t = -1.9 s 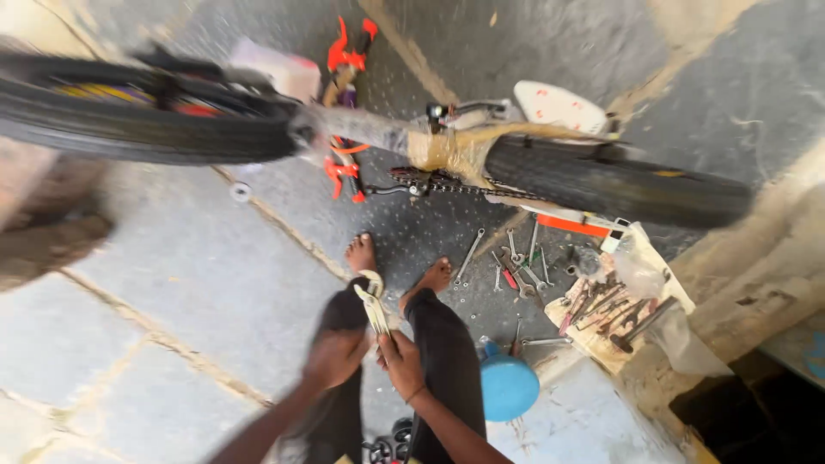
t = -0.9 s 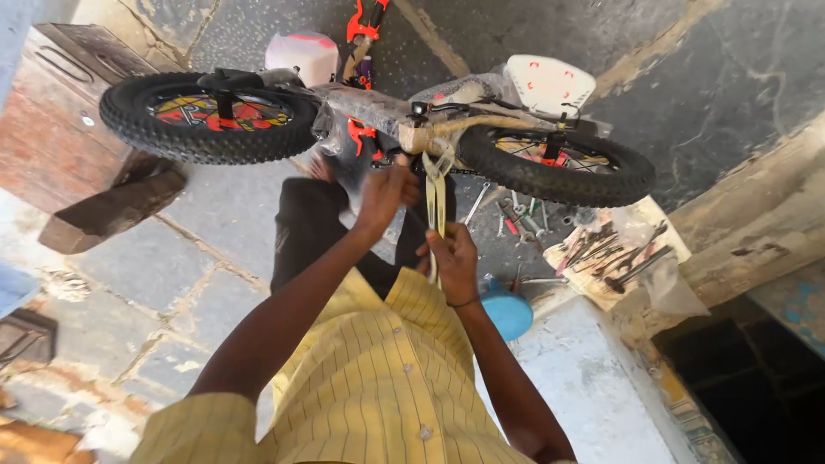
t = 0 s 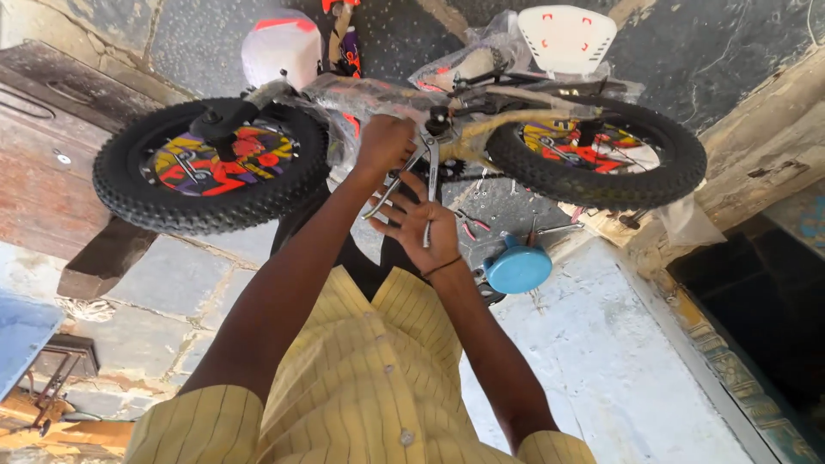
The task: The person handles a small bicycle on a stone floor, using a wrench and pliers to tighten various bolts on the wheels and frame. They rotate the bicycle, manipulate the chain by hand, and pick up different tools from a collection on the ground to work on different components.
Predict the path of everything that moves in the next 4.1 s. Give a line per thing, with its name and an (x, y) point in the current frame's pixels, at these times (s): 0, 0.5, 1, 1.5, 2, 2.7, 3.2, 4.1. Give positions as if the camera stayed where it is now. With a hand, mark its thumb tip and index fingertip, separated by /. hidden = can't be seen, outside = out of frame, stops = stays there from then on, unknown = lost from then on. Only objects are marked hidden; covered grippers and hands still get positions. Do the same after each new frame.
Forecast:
small bicycle: (412, 124) (410, 133) (408, 134) (389, 82) outside stops
silver slip-joint pliers: (418, 180) (409, 189) (435, 232) (474, 275) (470, 265) (507, 207) stops
large rusty open-end wrench: (537, 183) (537, 183) (537, 183) (537, 183) (537, 183) (537, 183) (537, 183) (506, 198)
thin dark metal pin: hidden hidden hidden hidden hidden (512, 191) (481, 215) (421, 261)
left hand: (404, 127)/(408, 131) (418, 141)/(414, 145) (430, 148)/(433, 121) (389, 84)/(377, 85) (377, 115)/(363, 103) (475, 264)/(472, 264) (466, 255)/(462, 258) (457, 243)/(457, 240)
right hand: (412, 213)/(399, 179) (403, 200)/(384, 191) (421, 288)/(399, 248) (448, 327)/(445, 286) (454, 278)/(461, 280) (507, 196)/(506, 199) (500, 198)/(494, 204) (484, 207)/(489, 204)

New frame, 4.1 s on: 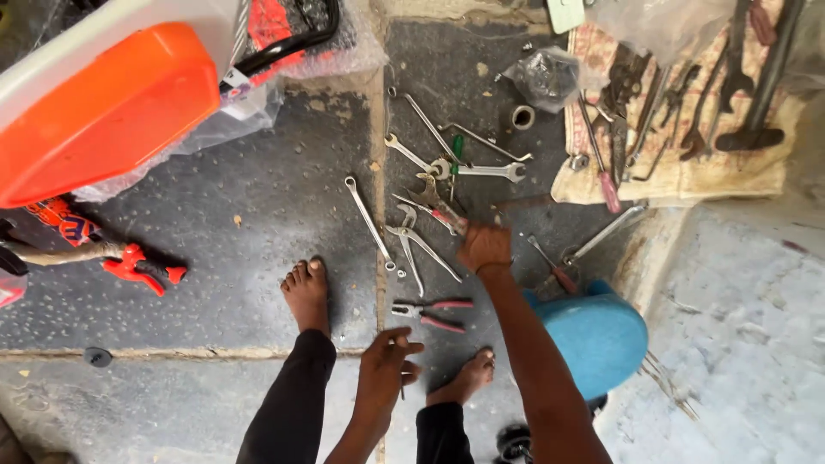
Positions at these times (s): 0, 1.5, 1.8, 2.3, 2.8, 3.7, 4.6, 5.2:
small bicycle: (90, 116) outside outside outside outside outside outside outside
large rusty open-end wrench: (445, 213) outside outside hidden hidden hidden hidden hidden
left hand: (405, 340)/(412, 331) outside outside outside outside outside unknown
right hand: (467, 237)/(474, 227) outside/(518, 444) outside unknown

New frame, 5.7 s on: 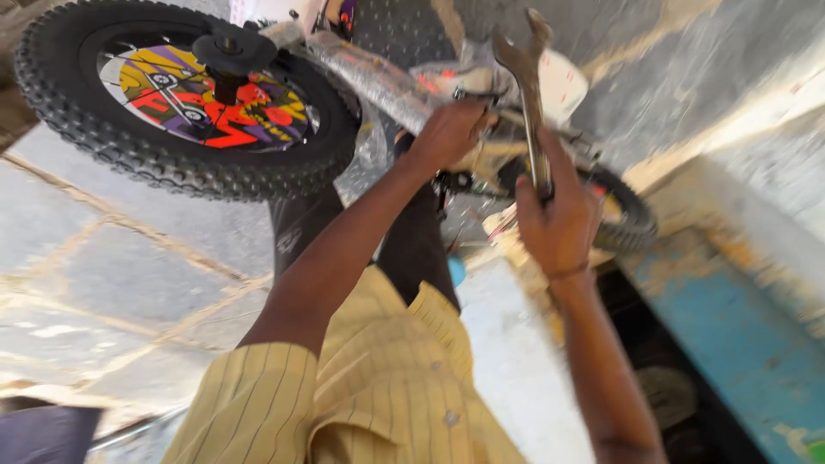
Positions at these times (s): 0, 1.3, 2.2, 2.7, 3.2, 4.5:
small bicycle: (432, 119) (416, 122) stops
large rusty open-end wrench: (531, 110) (521, 116) (501, 126) (472, 135) (473, 134) (481, 138)
left hand: (489, 121)/(480, 120) (463, 120)/(454, 120) (463, 115)/(456, 113) (466, 125)/(458, 125) stops
right hand: (528, 177)/(554, 130) (496, 173)/(519, 123) (490, 174)/(501, 130) (484, 176)/(495, 124) (479, 179)/(490, 126) (487, 175)/(499, 127)

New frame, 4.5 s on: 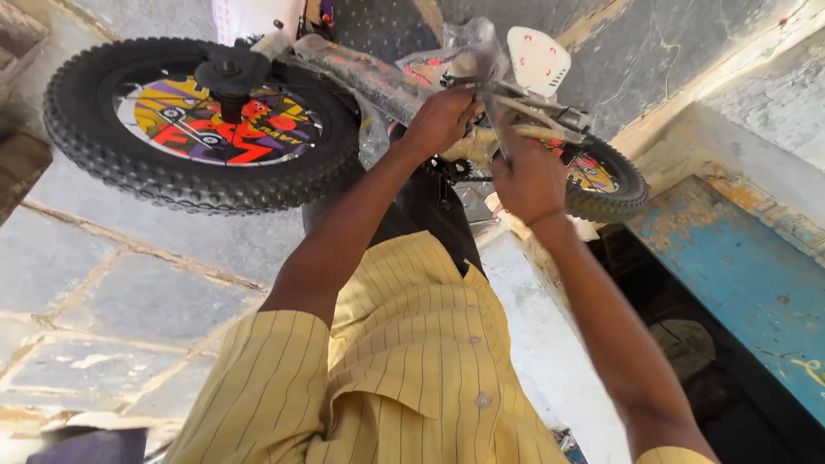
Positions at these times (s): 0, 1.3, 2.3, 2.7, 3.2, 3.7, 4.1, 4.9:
small bicycle: (419, 110) (419, 113) (408, 88) (421, 74) (417, 90) (422, 89) (418, 94) (413, 82)
large rusty open-end wrench: (495, 116) (550, 113) (552, 130) (531, 121) (519, 88) (517, 55) (513, 84) (496, 103)
left hand: (479, 106)/(465, 105) (474, 109)/(456, 113) (463, 71)/(452, 72) (458, 66)/(453, 57) (467, 85)/(459, 81) (475, 89)/(469, 85) stops
right hand: (506, 151)/(511, 102) (538, 182)/(564, 133) (537, 182)/(558, 147) (523, 173)/(542, 137) (518, 147)/(537, 102) (504, 126)/(516, 76) (514, 134)/(525, 85) (506, 136)/(506, 92)

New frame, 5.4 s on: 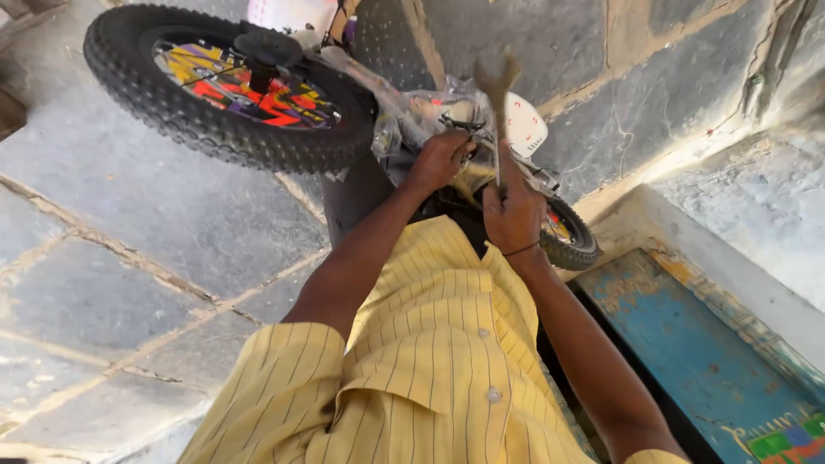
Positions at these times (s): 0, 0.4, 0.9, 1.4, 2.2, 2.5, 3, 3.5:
small bicycle: (419, 135) (418, 135) (418, 138) (420, 129) (424, 133) (420, 131) (426, 130) (430, 118)
large rusty open-end wrench: (499, 129) (481, 149) (507, 152) (487, 151) (490, 152) (486, 155) (496, 168) (552, 150)
right hand: (492, 189)/(498, 142) (494, 191)/(498, 148) (502, 206)/(516, 166) (498, 192)/(505, 146) (498, 191)/(508, 147) (493, 193)/(505, 145) (498, 198)/(512, 161) (509, 203)/(537, 176)

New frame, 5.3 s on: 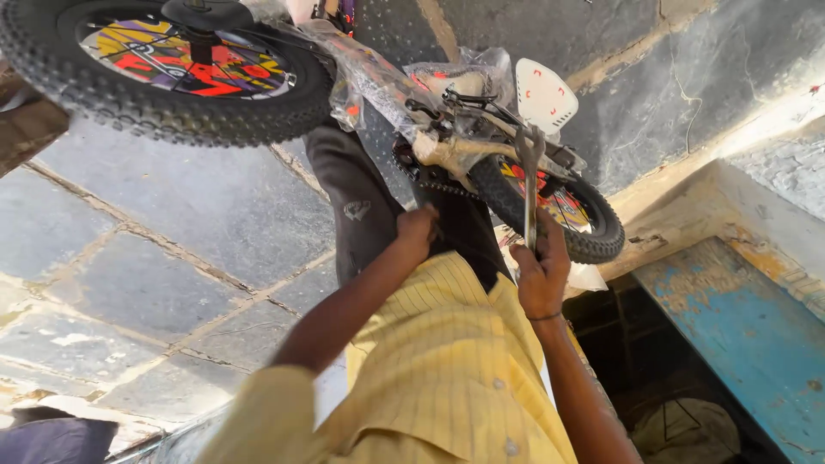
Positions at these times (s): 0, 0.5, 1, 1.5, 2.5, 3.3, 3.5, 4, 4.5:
small bicycle: (412, 126) (393, 125) (393, 123) (394, 122) (399, 119) (400, 123) (402, 118) (394, 118) (393, 122)
large rusty open-end wrench: (530, 193) (514, 166) (511, 156) (483, 149) (476, 148) (466, 176) (523, 157) (503, 144) (498, 136)
thin dark metal pin: (419, 201) (454, 109) hidden hidden hidden hidden hidden hidden hidden
left hand: (433, 219)/(432, 217) (460, 114)/(450, 113) (455, 140)/(450, 136) (455, 139)/(453, 135) (458, 141)/(452, 134) (442, 146)/(444, 140) (450, 137)/(448, 131) (446, 127)/(447, 127) (444, 130)/(449, 129)
right hand: (516, 249)/(534, 210) (501, 223)/(523, 185) (497, 214)/(521, 176) (478, 198)/(493, 157) (476, 194)/(496, 151) (466, 206)/(484, 165) (484, 208)/(520, 165) (481, 203)/(509, 157) (479, 196)/(506, 149)

